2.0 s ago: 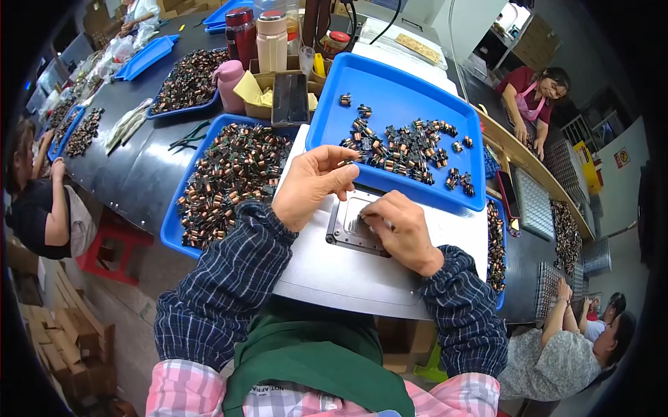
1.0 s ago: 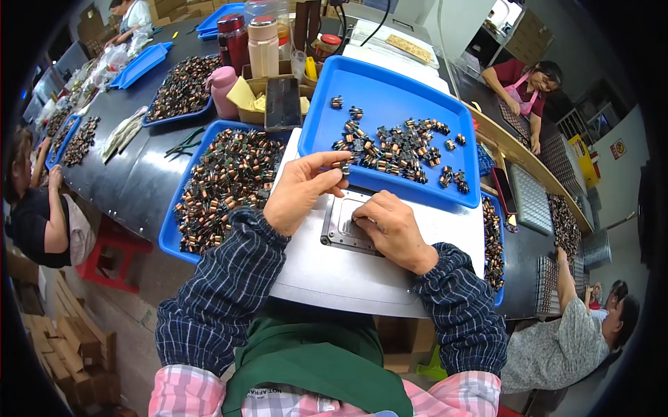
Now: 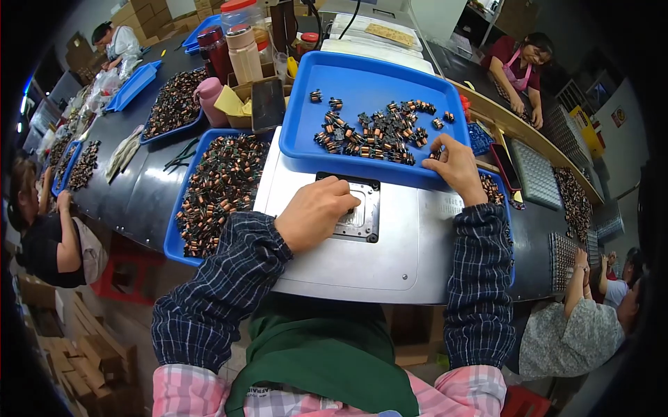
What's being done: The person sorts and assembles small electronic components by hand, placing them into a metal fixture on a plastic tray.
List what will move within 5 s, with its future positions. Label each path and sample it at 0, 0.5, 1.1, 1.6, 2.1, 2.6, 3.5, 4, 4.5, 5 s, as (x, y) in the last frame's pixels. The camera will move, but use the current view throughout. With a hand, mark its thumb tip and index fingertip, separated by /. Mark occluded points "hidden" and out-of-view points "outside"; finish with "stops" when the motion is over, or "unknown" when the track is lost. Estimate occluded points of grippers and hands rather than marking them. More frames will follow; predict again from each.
small copper coil component: hidden hidden hidden (316, 168) (351, 203) (339, 210) hidden hidden hidden hidden
small copper coil component: hidden hidden hidden hidden hidden hidden hidden hidden (328, 133) (353, 206)
handful of copper coil components: (436, 154) (446, 157) (335, 215) (356, 183) hidden hidden (335, 212) (447, 166) (437, 146) (436, 169)
left hand: (344, 209)/(354, 202) (237, 185)/(240, 171) (310, 149)/(308, 143) (309, 173)/(312, 160) (346, 204)/(350, 193) (332, 212)/(336, 204) (314, 141)/(329, 126) (325, 130)/(330, 121) (318, 125)/(328, 120) (345, 206)/(356, 197)
right hand: (427, 161)/(436, 154) (438, 158)/(445, 151) (339, 219)/(334, 209) (361, 174)/(358, 174) (412, 153)/(415, 147) (398, 163)/(402, 160) (334, 217)/(335, 206) (440, 136)/(435, 138) (422, 145)/(429, 138) (423, 142)/(417, 136)

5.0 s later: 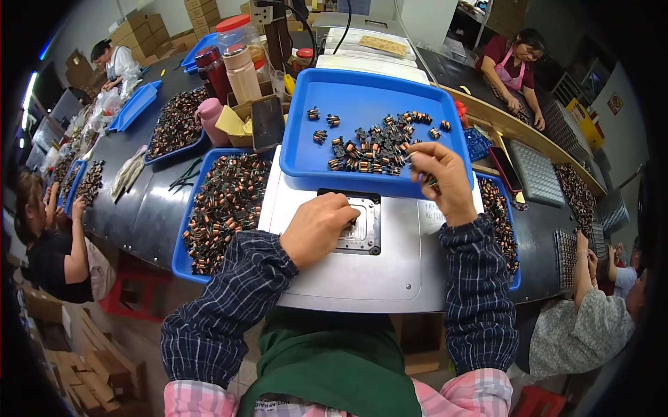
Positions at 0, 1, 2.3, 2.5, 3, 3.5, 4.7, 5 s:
handful of copper coil components: (430, 181) (343, 230) hidden hidden hidden hidden hidden hidden
handful of copper coil components: hidden hidden hidden hidden hidden hidden (343, 221) (378, 195)
left hand: (344, 223)/(354, 214) (241, 240)/(238, 235) outside outside (316, 147)/(336, 129) (322, 158)/(323, 139) (245, 202)/(247, 186) (270, 171)/(274, 153)
right hand: (416, 155)/(409, 150) (340, 231)/(333, 223) (506, 226)/(508, 224) (491, 216)/(498, 208) (442, 176)/(440, 156) (434, 162)/(438, 143) (349, 223)/(342, 215) (342, 229)/(337, 223)

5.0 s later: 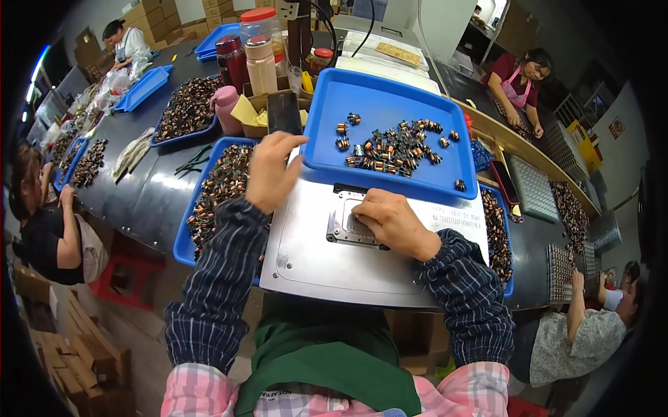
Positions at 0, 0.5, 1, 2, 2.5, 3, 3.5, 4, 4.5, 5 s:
small copper coil component: hidden hidden (365, 194) (358, 199) (355, 201) (358, 206) (361, 210) hidden hidden hidden
small copper coil component: hidden hidden hidden hidden hidden hidden hidden hidden (363, 152) (356, 208)
handful of copper coil components: (398, 189) (442, 158) (447, 163) (360, 215) (432, 172) hidden hidden hidden (443, 169) hidden
left hand: (298, 157)/(303, 140) (340, 149)/(344, 142) (355, 157)/(358, 150) (334, 175)/(339, 173) (351, 209)/(357, 196) (367, 214)/(377, 208) (350, 211)/(362, 203) (318, 167)/(318, 155) (358, 162)/(355, 154) (352, 213)/(360, 204)
right hand: (363, 218)/(359, 211) (444, 146)/(438, 145) (437, 166)/(440, 157) (365, 221)/(358, 210) (433, 163)/(422, 158) (454, 177)/(464, 175) (407, 193)/(401, 185) (364, 219)/(358, 210) (444, 146)/(436, 147) (427, 155)/(431, 153)

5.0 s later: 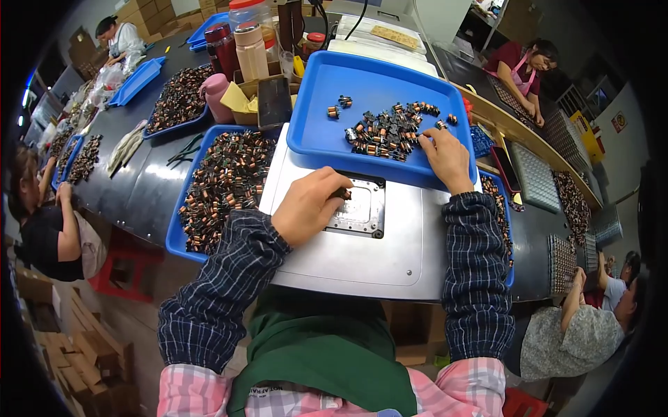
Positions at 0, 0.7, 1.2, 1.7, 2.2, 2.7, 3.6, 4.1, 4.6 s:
small copper coil component: (343, 194) (358, 203) (283, 173) hidden hidden hidden hidden hidden hidden
small copper coil component: hidden hidden hidden hidden hidden (356, 132) (356, 115) (351, 157) (347, 200)
left hand: (339, 199)/(348, 189) (352, 206)/(363, 198) (282, 182)/(287, 166) (317, 139)/(319, 120) (353, 138)/(348, 129) (358, 135)/(356, 125) (355, 110)/(356, 105) (327, 157)/(332, 147) (344, 205)/(351, 194)
right hand: (423, 137)/(427, 136) (427, 132)/(433, 133) (358, 204)/(359, 195) (349, 209)/(355, 203) (352, 204)/(364, 199) (472, 170)/(471, 167) (506, 165)/(506, 156) (400, 118)/(385, 99) (402, 167)/(398, 149)

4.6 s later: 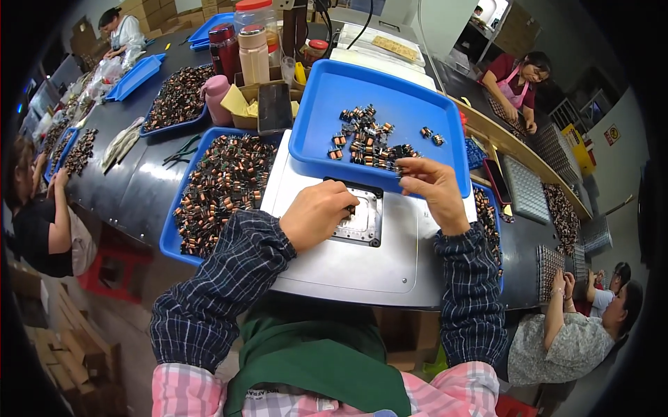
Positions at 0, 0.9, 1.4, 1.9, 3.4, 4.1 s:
handful of copper coil components: (403, 170) (348, 214) hidden hidden hidden (443, 170)
left hand: (346, 214)/(354, 204) (291, 162)/(295, 156) (346, 152)/(343, 148) (343, 195)/(348, 185) (315, 149)/(312, 142) (341, 145)/(350, 138)
right hand: (404, 179)/(400, 161) (353, 216)/(347, 207) (369, 200)/(365, 194) (417, 160)/(424, 153) (346, 216)/(342, 211) (429, 170)/(430, 164)

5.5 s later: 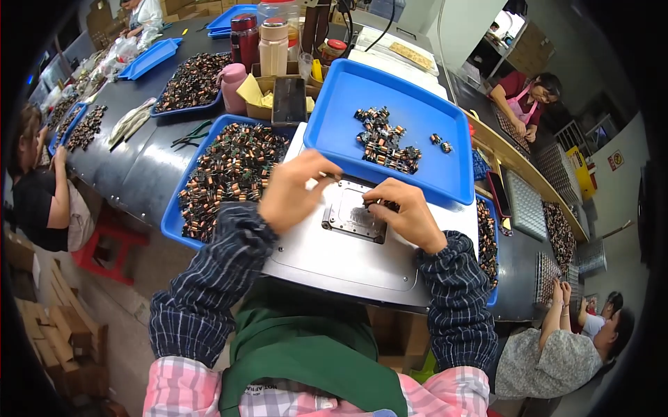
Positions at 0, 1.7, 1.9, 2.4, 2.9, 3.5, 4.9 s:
small copper coil component: hidden (363, 182) (366, 203) (367, 212) hidden hidden hidden
handful of copper coil components: (385, 204) hidden (438, 155) (404, 180) (368, 205) hidden hidden
left hand: (327, 181)/(333, 172) (358, 186)/(367, 174) (359, 201)/(371, 196) (361, 208)/(372, 204) (255, 161)/(260, 147) (405, 159)/(403, 143) (370, 126)/(373, 119)
right hand: (374, 207)/(370, 195) (420, 152)/(424, 151) (419, 153)/(423, 150) (390, 186)/(393, 180) (363, 210)/(367, 198) (518, 226)/(520, 225) (459, 144)/(463, 131)

